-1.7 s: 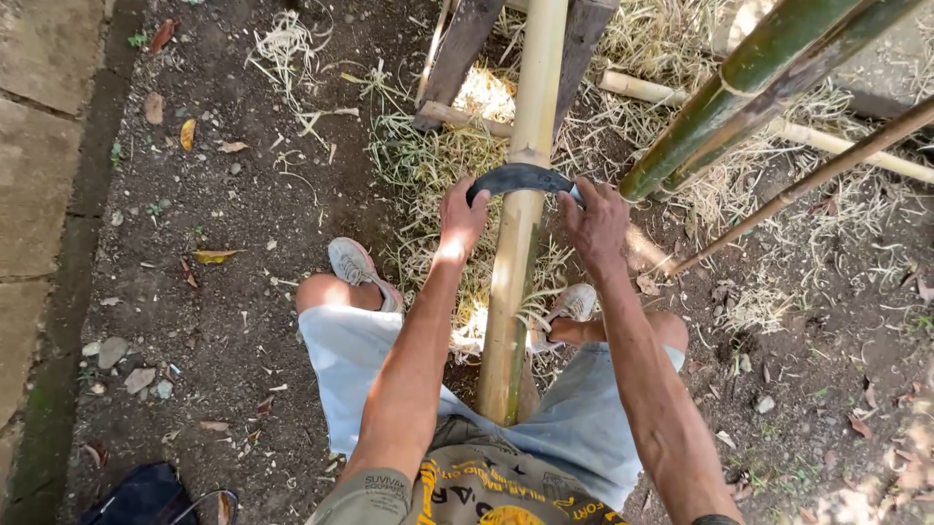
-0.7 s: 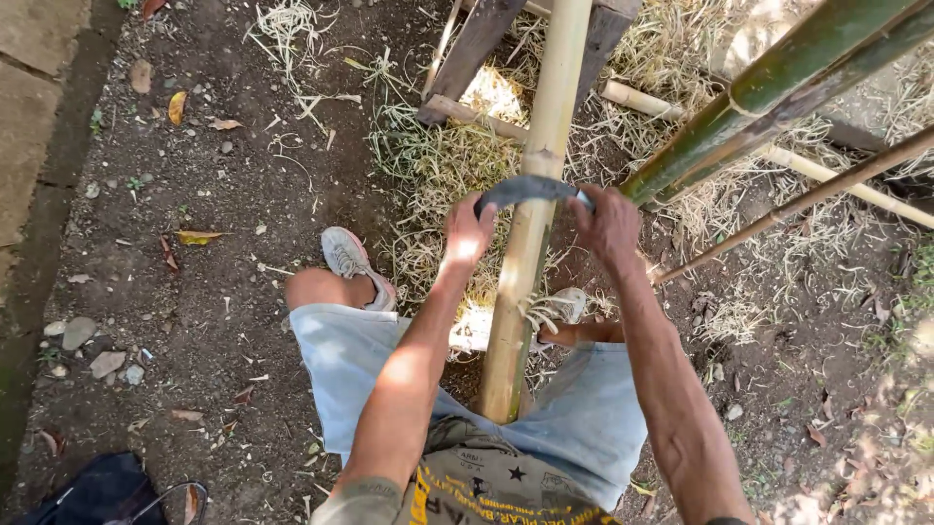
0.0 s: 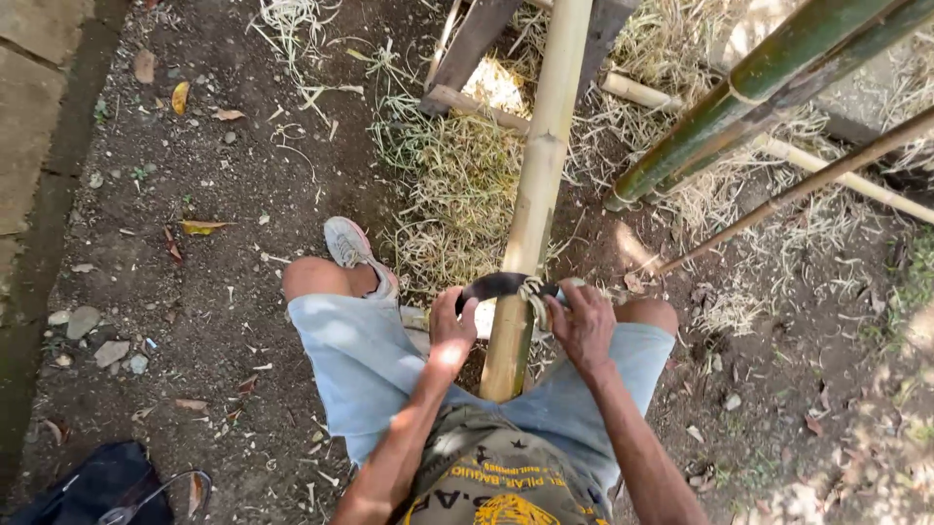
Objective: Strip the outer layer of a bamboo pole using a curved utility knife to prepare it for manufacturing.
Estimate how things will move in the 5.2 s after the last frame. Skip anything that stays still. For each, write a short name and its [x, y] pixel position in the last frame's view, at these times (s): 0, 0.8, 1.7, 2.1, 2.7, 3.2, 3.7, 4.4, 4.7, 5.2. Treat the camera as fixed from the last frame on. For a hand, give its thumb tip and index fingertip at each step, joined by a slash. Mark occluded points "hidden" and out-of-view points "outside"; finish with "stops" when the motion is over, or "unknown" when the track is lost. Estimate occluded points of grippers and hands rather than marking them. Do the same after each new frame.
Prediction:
curved knife: [511, 283] [536, 172] [513, 242] [531, 167] [505, 276] [536, 171] [516, 272] [505, 278] [532, 283] [550, 183]
pale stripped bamboo pole: [536, 200] [536, 200] [536, 200] [536, 200] [536, 200] [536, 200] [536, 200] [537, 200] [537, 191] [556, 197]
left hand: [470, 298]/[462, 289] [495, 192]/[485, 178] [474, 265]/[467, 261] [491, 189]/[480, 179] [469, 295]/[461, 287] [494, 194]/[484, 186] [482, 282]/[472, 274] [533, 242]/[524, 225] [545, 253]/[516, 230] [517, 184]/[511, 172]
right hand: [547, 298]/[561, 283] [573, 190]/[587, 192] [552, 259]/[563, 245] [565, 179]/[581, 176] [540, 294]/[554, 280] [573, 187]/[587, 182] [555, 288]/[568, 280] [540, 287]/[547, 269] [546, 292]/[551, 273] [577, 206]/[583, 201]

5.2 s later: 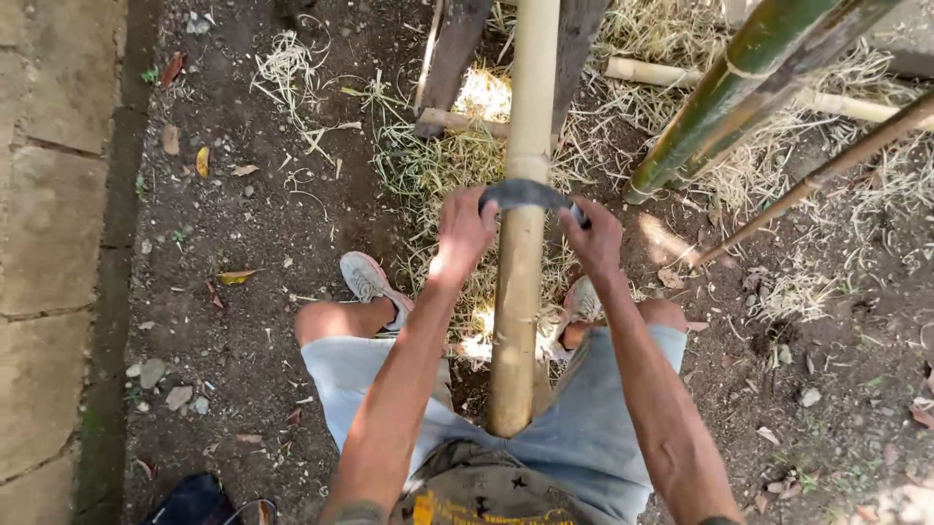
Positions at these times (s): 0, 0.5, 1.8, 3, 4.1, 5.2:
curved knife: [528, 193] [529, 250] [525, 304] [523, 307] [520, 300] [529, 277]
left hand: [490, 202]/[484, 190] [489, 258]/[481, 244] [487, 317]/[477, 303] [482, 323]/[473, 306] [483, 316]/[476, 306] [486, 293]/[478, 286]
right hand: [562, 210]/[570, 203] [558, 268]/[568, 258] [559, 314]/[569, 296] [560, 319]/[565, 299] [565, 314]/[574, 296] [566, 291]/[575, 273]

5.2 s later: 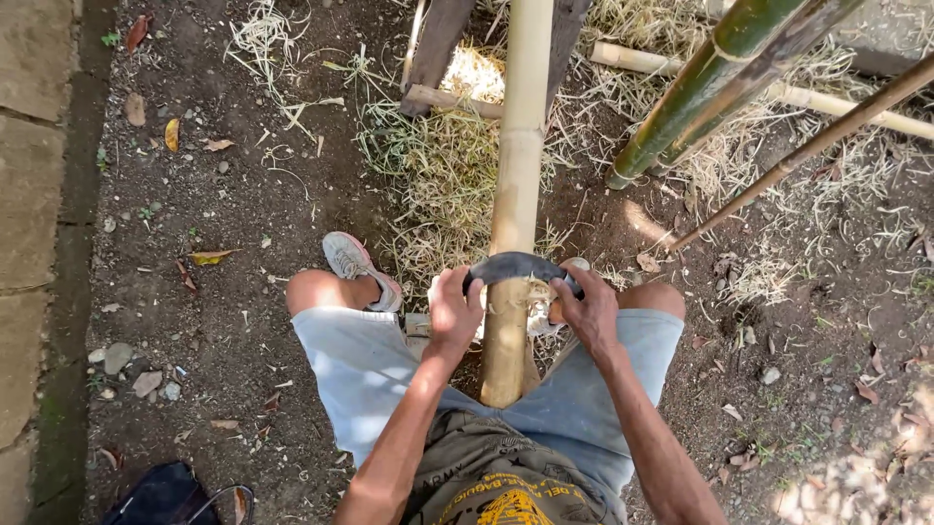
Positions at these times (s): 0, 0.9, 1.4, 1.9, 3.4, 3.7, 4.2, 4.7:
curved knife: [520, 265] [517, 272] [538, 219] [553, 201] [510, 290] [510, 203] [494, 266] [502, 222]
left hand: [477, 280]/[469, 274] [477, 283]/[471, 274] [487, 227]/[485, 217] [505, 204]/[505, 200] [469, 303]/[461, 296] [468, 225]/[467, 230] [455, 273]/[452, 268] [462, 243]/[461, 238]
right hand: [556, 280]/[565, 264] [558, 288]/[568, 275] [585, 241]/[594, 236] [596, 234]/[605, 230] [553, 302]/[566, 287] [559, 215]/[564, 206] [540, 277]/[549, 262] [549, 236]/[558, 227]

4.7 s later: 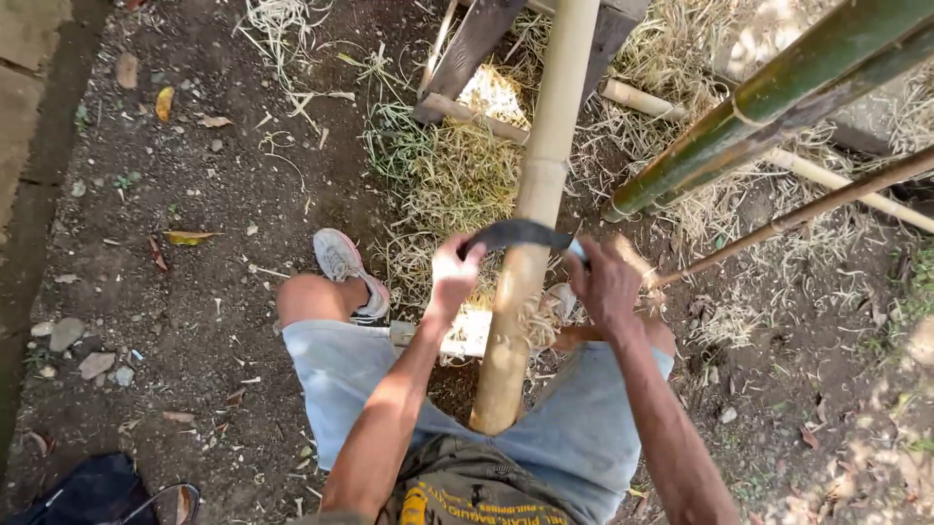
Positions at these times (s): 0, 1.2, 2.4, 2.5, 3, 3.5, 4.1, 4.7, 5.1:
curved knife: [524, 232] [514, 302] [545, 186] [547, 170] [528, 285] [539, 199] [529, 291] [549, 187] [536, 232]
left hand: [480, 247]/[478, 242] [540, 258]/[523, 234] [512, 194]/[505, 179] [514, 176]/[507, 160] [489, 284]/[488, 272] [508, 209]/[498, 191] [499, 289]/[494, 275] [509, 196]/[503, 189] [495, 241]/[488, 231]
right hand: [570, 252]/[578, 244] [557, 310]/[557, 286] [583, 205]/[585, 202] [581, 191]/[585, 192] [559, 299]/[568, 284] [575, 220]/[581, 214] [563, 306]/[572, 288] [583, 210]/[597, 216] [569, 257]/[586, 248]

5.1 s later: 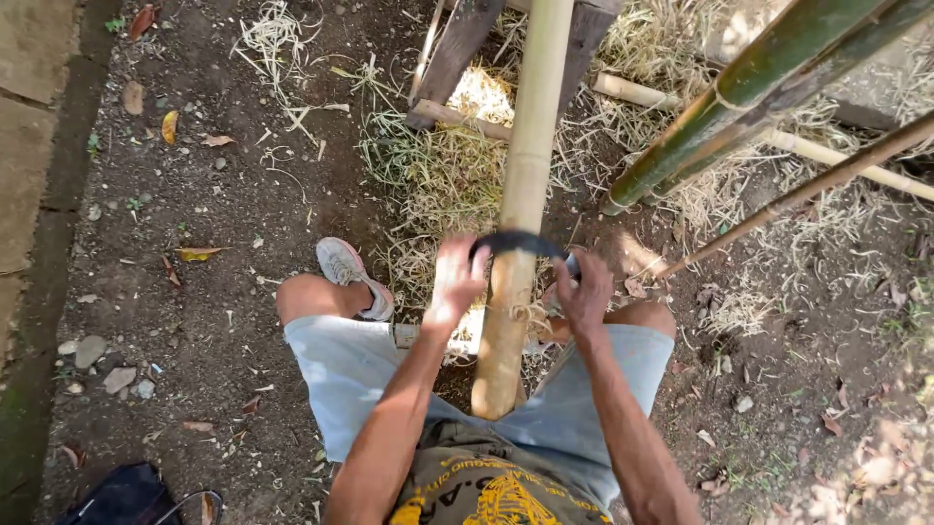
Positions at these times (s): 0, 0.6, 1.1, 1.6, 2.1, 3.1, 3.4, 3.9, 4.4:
curved knife: [522, 242] [532, 227] [534, 276] [531, 238] [525, 283] [541, 237] [524, 316] [550, 203] [528, 309]
left hand: [483, 254]/[475, 244] [491, 234]/[489, 221] [491, 277]/[487, 265] [490, 245]/[488, 244] [484, 282]/[486, 276] [506, 238]/[502, 229] [488, 321]/[486, 310] [509, 211]/[508, 195] [488, 312]/[489, 300]
right hand: [557, 266]/[575, 255] [568, 252]/[584, 256] [568, 298]/[580, 292] [569, 264]/[581, 263] [561, 303]/[575, 301] [555, 250]/[569, 248] [537, 331]/[557, 321] [561, 220]/[582, 224] [538, 319]/[560, 319]

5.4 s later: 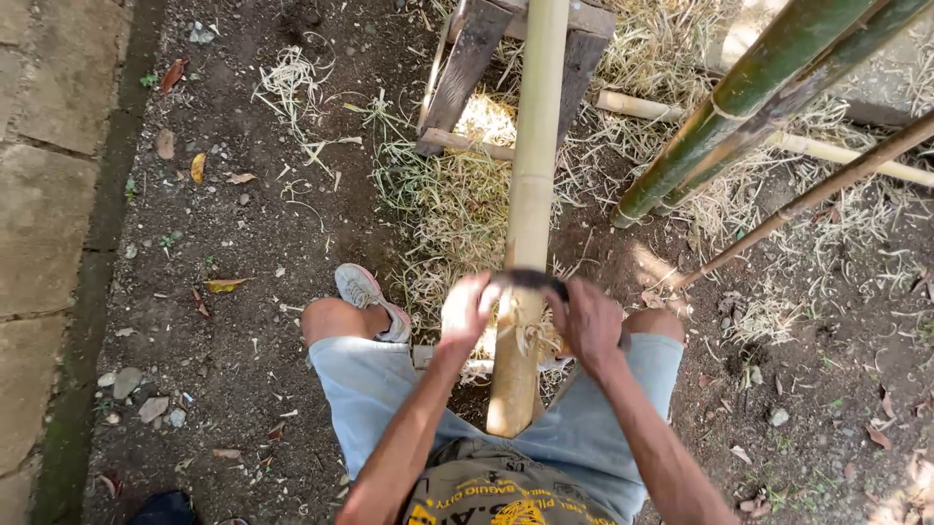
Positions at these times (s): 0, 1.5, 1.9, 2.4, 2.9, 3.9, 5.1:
curved knife: [530, 279] [529, 269] [523, 200] [522, 309] [525, 306] [517, 297] [528, 247]
pale stripped bamboo pole: [528, 220] [528, 220] [528, 220] [528, 220] [521, 210] [515, 209] [513, 201]
left hand: [493, 286]/[491, 276] [493, 288]/[484, 281] [487, 218]/[480, 207] [485, 307]/[477, 302] [535, 272]/[504, 249] [534, 258]/[504, 233] [504, 247]/[498, 244]
right hand: [547, 288]/[567, 288] [540, 278]/[560, 274] [531, 212]/[557, 210] [528, 316]/[553, 311] [524, 321]/[536, 296] [530, 303]/[540, 285] [538, 258]/[545, 241]

